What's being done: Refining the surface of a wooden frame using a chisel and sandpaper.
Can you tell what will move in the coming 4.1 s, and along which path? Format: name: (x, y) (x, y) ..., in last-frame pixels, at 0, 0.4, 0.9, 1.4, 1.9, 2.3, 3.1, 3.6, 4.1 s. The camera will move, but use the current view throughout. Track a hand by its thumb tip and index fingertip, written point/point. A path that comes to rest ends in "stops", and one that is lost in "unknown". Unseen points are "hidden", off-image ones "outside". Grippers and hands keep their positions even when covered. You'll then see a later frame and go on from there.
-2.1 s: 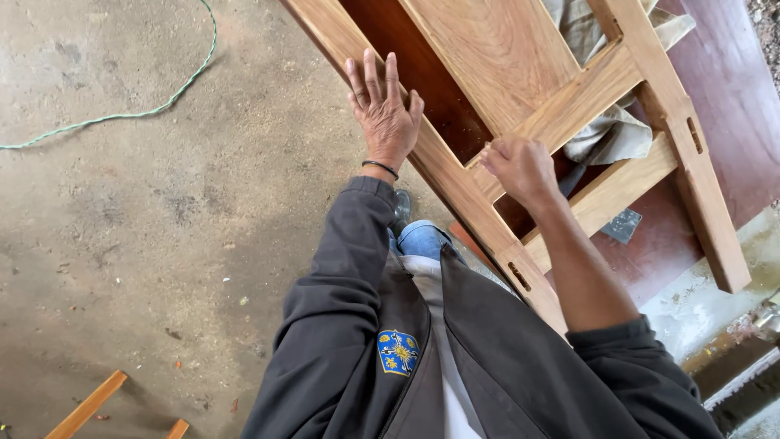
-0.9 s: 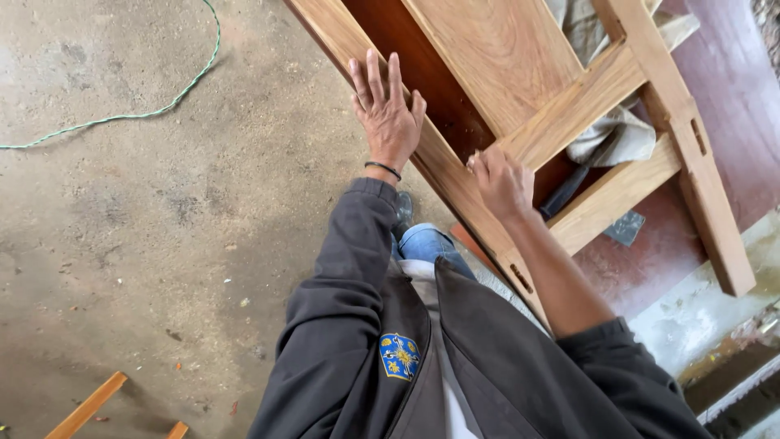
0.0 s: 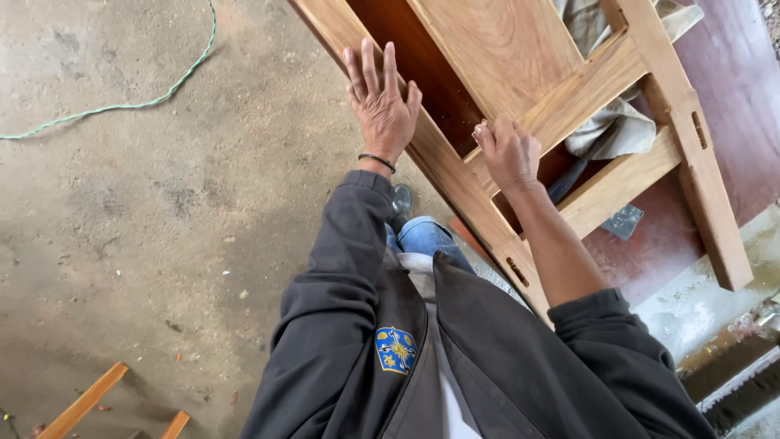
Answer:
small maroon sandpaper piece: (480, 127) (473, 152) (476, 147) (479, 143) (482, 138) (485, 133) (491, 123) hidden hidden
right hand: (483, 127)/(496, 137) (476, 151)/(488, 158) (491, 126)/(502, 135) (485, 131)/(498, 141) (491, 133)/(497, 148) (469, 148)/(480, 163) (492, 121)/(513, 118) (491, 119)/(511, 119) (476, 100)/(491, 100)

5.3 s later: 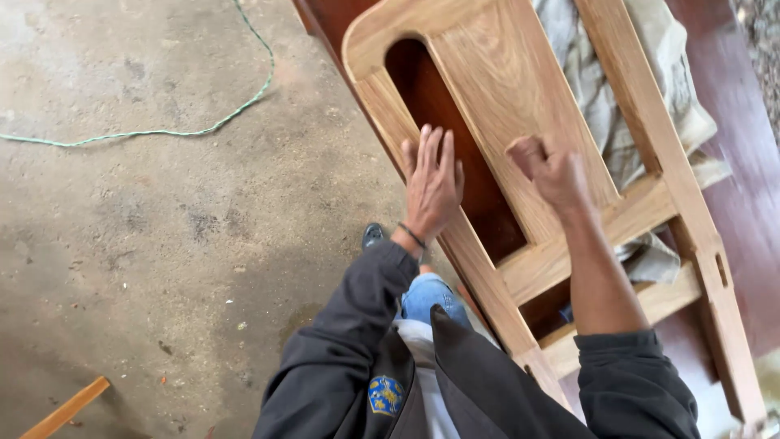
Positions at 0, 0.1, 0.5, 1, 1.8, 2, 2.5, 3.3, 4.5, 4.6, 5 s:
small maroon sandpaper piece: (524, 155) (538, 153) (548, 149) stops
chisel with dark handle: (570, 311) (570, 311) (605, 289) (605, 301) (557, 156) (540, 162) (532, 191) (535, 172) (537, 175) (531, 167) (531, 165)
left hand: (459, 161)/(451, 132) (475, 154)/(467, 122) (497, 137)/(474, 103) (535, 192)/(502, 156) (523, 177)/(491, 136) (507, 150)/(477, 116) (489, 147)/(488, 149) (486, 134)/(480, 132) (486, 134)/(482, 137) (483, 127)/(479, 130) (482, 124)/(479, 127)
right hand: (520, 145)/(529, 159) (558, 149)/(560, 136) (589, 290)/(609, 285) (592, 303)/(603, 283) (552, 186)/(561, 160) (539, 189)/(542, 160) (533, 195)/(515, 175) (539, 194)/(540, 171) (539, 198)/(541, 174) (534, 191)/(536, 168) (534, 189)/(535, 166)

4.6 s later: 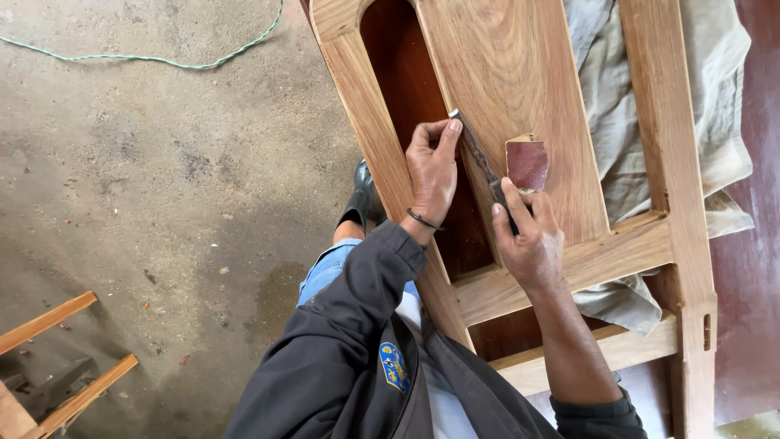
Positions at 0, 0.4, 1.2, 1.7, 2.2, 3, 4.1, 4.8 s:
right hand: (497, 208)/(505, 182) (497, 206)/(503, 179) (496, 207)/(504, 179) (493, 197)/(499, 171) (511, 201)/(520, 176) (498, 215)/(506, 190) (499, 210)/(504, 183) (496, 207)/(503, 180)

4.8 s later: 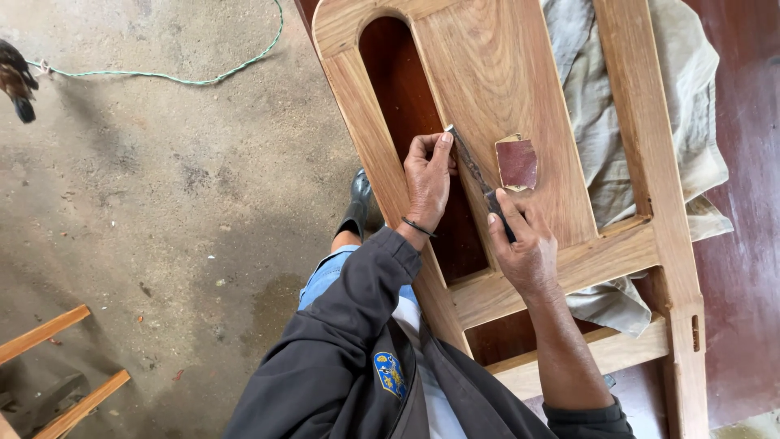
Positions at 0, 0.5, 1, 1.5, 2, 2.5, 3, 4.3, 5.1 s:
chisel with dark handle: (486, 193) (488, 194) (485, 179) (486, 189) (479, 169) (470, 143) (469, 137) (463, 129) (466, 142)
left hand: (446, 135)/(447, 142) (449, 136)/(448, 142) (441, 119)/(443, 126) (450, 131)/(446, 136) (442, 110)/(441, 119) (434, 85)/(435, 95) (431, 77)/(431, 90) (423, 68)/(427, 82) (431, 80)/(433, 94)
right hand: (491, 215)/(498, 190) (492, 217)/(498, 191) (491, 202)/(497, 177) (492, 212)/(498, 187) (486, 192)/(492, 167) (477, 167)/(482, 143) (475, 162)/(480, 136) (465, 154)/(472, 128) (470, 168)/(477, 141)

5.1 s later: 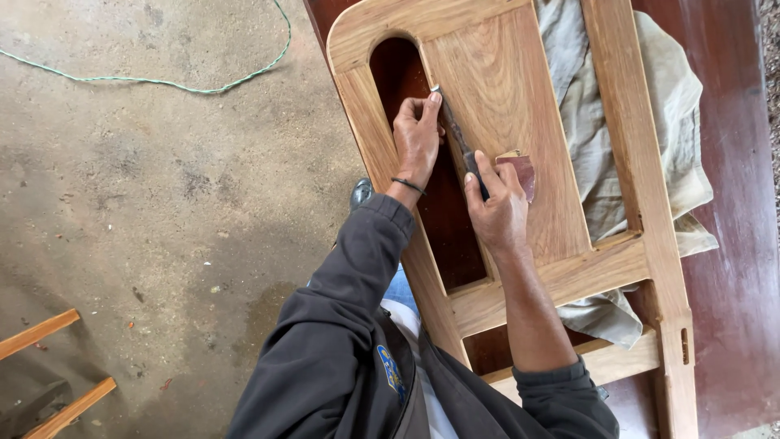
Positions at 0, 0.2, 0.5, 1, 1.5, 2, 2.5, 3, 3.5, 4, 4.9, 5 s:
chisel with dark handle: (467, 154) (465, 143) (462, 128) (489, 134) (486, 181) (468, 156) (464, 142) (463, 132) (460, 120) (469, 160) (467, 142) (479, 143)
left hand: (436, 95)/(436, 108) (432, 85)/(433, 99) (428, 68)/(425, 91) (437, 103)/(435, 108) (430, 86)/(431, 94) (437, 102)/(435, 104) (433, 87)/(431, 91) (430, 80)/(428, 86) (422, 72)/(426, 78) (438, 107)/(435, 105) (423, 90)/(432, 98) (421, 83)/(428, 103)
right hand: (470, 178)/(477, 153) (468, 167)/(476, 144) (468, 151)/(474, 127) (491, 163)/(502, 137) (489, 205)/(498, 182) (473, 179)/(479, 156) (469, 164)/(475, 141) (468, 156)/(474, 130) (464, 145)/(472, 117) (473, 184)/(484, 165) (469, 166)/(480, 147) (483, 169)/(494, 151)

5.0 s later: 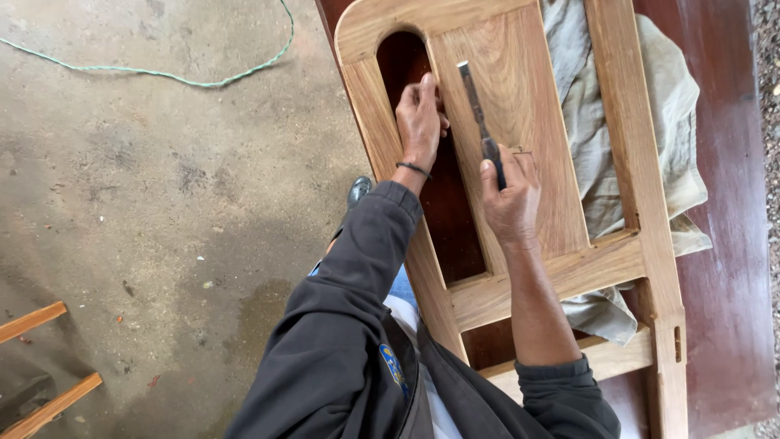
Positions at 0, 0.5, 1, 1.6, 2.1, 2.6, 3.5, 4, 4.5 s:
chisel with dark handle: (485, 137) (471, 157) (464, 151) (464, 146) (489, 138) (478, 172) (474, 158) (473, 155) (477, 167)
left hand: (428, 76)/(434, 97) (437, 98)/(441, 100) (440, 95)/(441, 97) (439, 89)/(440, 93) (441, 94)/(440, 101) (451, 119)/(447, 117) (447, 104)/(445, 111) (447, 102)/(445, 111) (450, 111)/(448, 120)
right hand: (488, 162)/(499, 144) (475, 182)/(486, 167) (465, 174)/(478, 163) (465, 170)/(478, 159) (489, 171)/(504, 159) (483, 195)/(492, 182) (479, 179)/(487, 166) (477, 177)/(484, 163) (480, 188)/(488, 176)

